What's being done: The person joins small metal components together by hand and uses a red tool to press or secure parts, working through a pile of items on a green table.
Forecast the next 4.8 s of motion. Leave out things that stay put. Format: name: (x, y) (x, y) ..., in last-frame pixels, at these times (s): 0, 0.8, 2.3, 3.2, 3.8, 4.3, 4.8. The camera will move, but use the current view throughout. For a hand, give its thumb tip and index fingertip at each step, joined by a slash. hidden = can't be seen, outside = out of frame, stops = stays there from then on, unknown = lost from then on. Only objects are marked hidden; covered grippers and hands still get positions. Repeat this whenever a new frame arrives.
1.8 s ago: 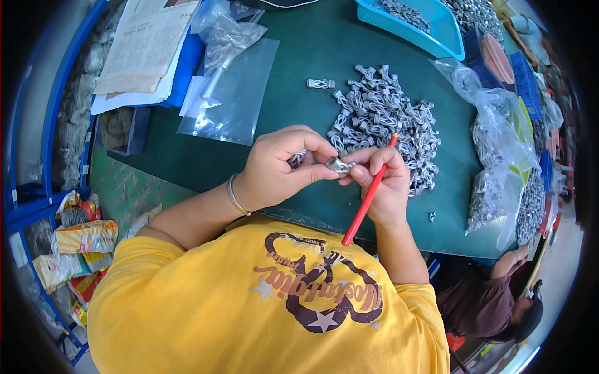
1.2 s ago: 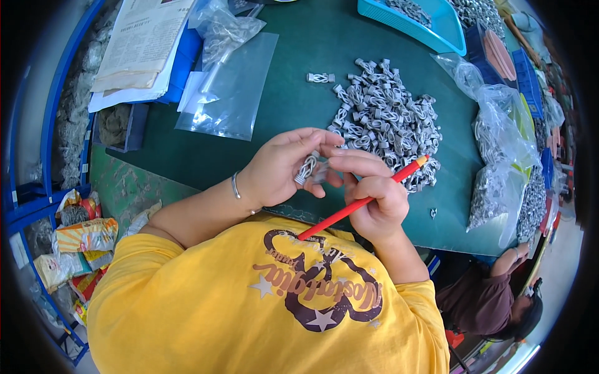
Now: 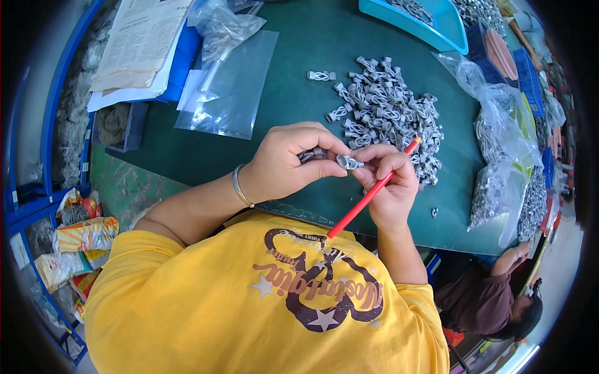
red pencil tool: (374, 189) (390, 197) (382, 187) (384, 193) stops
handful of metal links: (313, 154) (310, 128) (313, 142) (311, 145) (309, 147) (309, 147) (310, 152)
openwork metal link: (339, 113) (339, 113) (357, 152) hidden hidden hidden hidden
openwork metal link: (321, 76) (321, 76) (321, 76) (324, 76) (357, 158) (355, 163) (358, 165)
left hand: (337, 169)/(341, 149) (333, 134)/(327, 127) (342, 154)/(348, 138) (312, 86)/(314, 77) (338, 164)/(340, 148) (337, 167)/(340, 150) (338, 173)/(341, 156)
right hand: (357, 169)/(379, 171) (378, 164)/(398, 180) (365, 164)/(391, 173) (376, 165)/(391, 174) (368, 168)/(387, 171) (373, 170)/(388, 169) (370, 172)/(388, 174)

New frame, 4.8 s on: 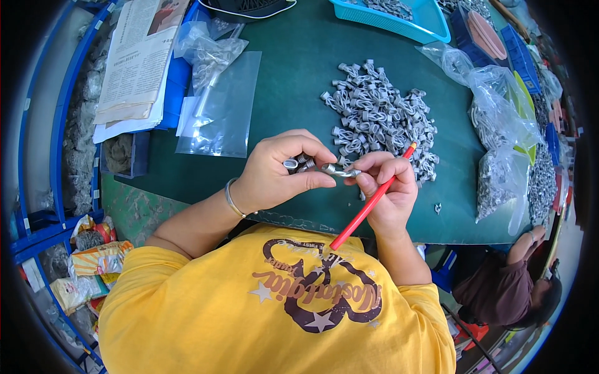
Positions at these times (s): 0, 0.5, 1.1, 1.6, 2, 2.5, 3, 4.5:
red pencil tool: (374, 198) (376, 195) (373, 197) (376, 200) (373, 190) (383, 195) (389, 194) (373, 191)
handful of metal links: (299, 164) (299, 163) (300, 161) (301, 167) (272, 128) (234, 80) (203, 44) (308, 165)
openwork metal link: (341, 171) (343, 166) (343, 170) (345, 171) (306, 100) hidden hidden hidden
left hand: (328, 180)/(328, 164) (329, 181)/(328, 159) (330, 172)/(326, 161) (331, 172)/(329, 162) (293, 117)/(288, 113) (186, 33)/(186, 33) (220, 41)/(223, 33) (340, 176)/(341, 157)
right hand: (360, 176)/(379, 176) (357, 177)/(382, 175) (358, 174)/(377, 172) (360, 172)/(376, 173) (360, 167)/(376, 170) (371, 172)/(388, 176) (377, 171)/(393, 176) (357, 175)/(383, 172)

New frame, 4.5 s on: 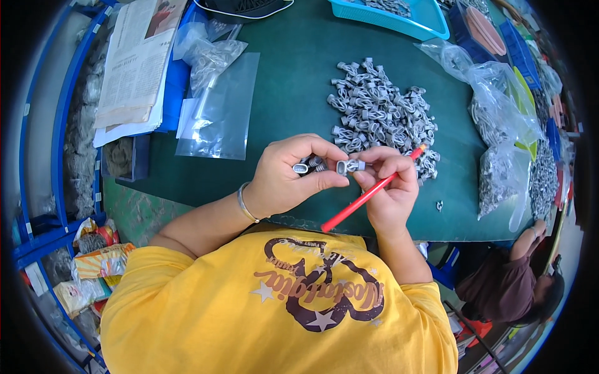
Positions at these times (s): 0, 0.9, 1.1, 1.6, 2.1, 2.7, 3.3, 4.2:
red pencil tool: (374, 190) (389, 205) (388, 198) (383, 188) (382, 196) (369, 137) (378, 165) (378, 193)
handful of metal links: (309, 165) (317, 120) (318, 113) (312, 156) (309, 159) (300, 170) (306, 156) (302, 167)
openwork metal link: hidden (333, 101) (336, 115) (350, 162) (355, 163) hidden hidden hidden
openwork metal link: hidden hidden hidden hidden hidden hidden (346, 136) (344, 167)
left hand: (341, 176)/(341, 157) (332, 109)/(331, 97) (328, 117)/(331, 106) (338, 171)/(339, 157) (339, 175)/(340, 161) (317, 147)/(313, 148) (334, 164)/(331, 141) (335, 174)/(337, 159)
right hand: (358, 174)/(383, 171) (377, 172)/(393, 182) (375, 168)/(388, 177) (373, 158)/(386, 157) (362, 178)/(392, 179) (372, 136)/(373, 133) (364, 143)/(379, 150) (359, 171)/(377, 170)

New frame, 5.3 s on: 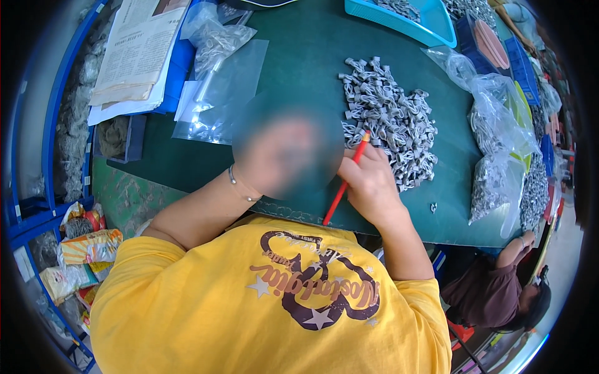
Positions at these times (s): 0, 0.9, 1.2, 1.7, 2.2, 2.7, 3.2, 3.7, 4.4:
red pencil tool: (347, 178) (376, 188) (380, 188) (382, 171) (367, 163) (372, 176) (379, 180) (316, 180) (407, 177)
handful of metal links: hidden hidden hidden (296, 166) (300, 155) (303, 157) (302, 154) (342, 152) (391, 150)
openwork metal link: hidden hidden hidden hidden (352, 145) (340, 163) (347, 157) hidden hidden
left hand: (306, 127)/(311, 128) (329, 172)/(331, 155) (330, 172)/(334, 154) (310, 144)/(314, 137) (323, 163)/(323, 148) (324, 168)/(328, 153) (327, 166)/(330, 151) (303, 117)/(345, 131) (340, 115)/(381, 145)
right hand: (353, 173)/(350, 170) (361, 165)/(379, 165) (359, 174)/(389, 172) (372, 158)/(378, 162) (355, 155)/(365, 153) (362, 151)/(374, 149) (354, 169)/(386, 169) (298, 181)/(307, 165) (400, 144)/(407, 139)

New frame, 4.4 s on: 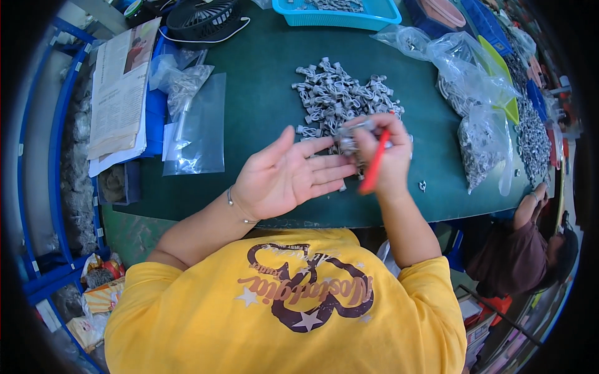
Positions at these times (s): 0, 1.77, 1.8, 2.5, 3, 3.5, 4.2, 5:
red pencil tool: (375, 162) (354, 187) (355, 183) (333, 183) (363, 183) (346, 198) (332, 162) (350, 198)
openwork metal link: (309, 132) (309, 132) (309, 132) (309, 132) (309, 132) (309, 132) (302, 143) (305, 167)
handful of metal links: hidden hidden hidden hidden (280, 163) (280, 159) (264, 159) (270, 164)
left hand: (288, 122)/(339, 139) (305, 169)/(300, 147) (305, 169)/(302, 147) (283, 141)/(284, 142) (308, 172)/(305, 153) (295, 154)/(306, 146) (291, 162)/(285, 140) (291, 164)/(299, 155)
right hand: (359, 132)/(365, 125) (332, 171)/(353, 167) (331, 171)/(354, 168) (333, 176)/(330, 173) (337, 164)/(353, 163) (318, 183)/(344, 187) (319, 151)/(329, 150) (320, 184)/(349, 185)

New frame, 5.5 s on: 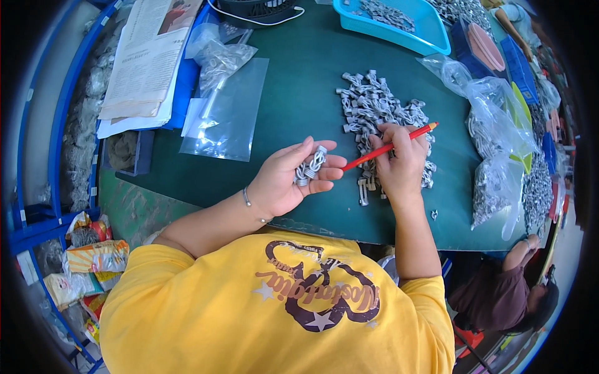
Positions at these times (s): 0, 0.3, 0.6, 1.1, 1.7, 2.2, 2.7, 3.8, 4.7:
red pencil tool: (389, 147) (380, 143) (383, 181) (376, 195) (372, 220) (397, 163) (385, 202) (386, 196) (373, 160)
openwork metal link: hidden hidden (349, 156) (345, 175) (328, 178) hidden hidden hidden hidden
openwork metal link: hidden hidden hidden hidden hidden (379, 138) (349, 165) (355, 170) hidden
handful of metal links: (307, 170) (302, 168) (307, 163) (308, 172) (312, 182) (305, 167) (307, 168) (307, 169) (311, 181)
left hand: (306, 138)/(331, 144) (313, 145)/(326, 146) (333, 171)/(335, 157) (336, 180)/(337, 165) (327, 162)/(339, 158) (330, 167)/(330, 164) (334, 175)/(335, 168) (336, 176)/(336, 163) (329, 160)/(330, 161)
right hand: (378, 139)/(390, 139) (375, 134)/(383, 134) (360, 160)/(382, 167) (362, 177)/(378, 174) (344, 196)/(370, 201) (384, 148)/(397, 156) (364, 178)/(385, 180) (364, 182)/(393, 181) (374, 159)/(372, 150)

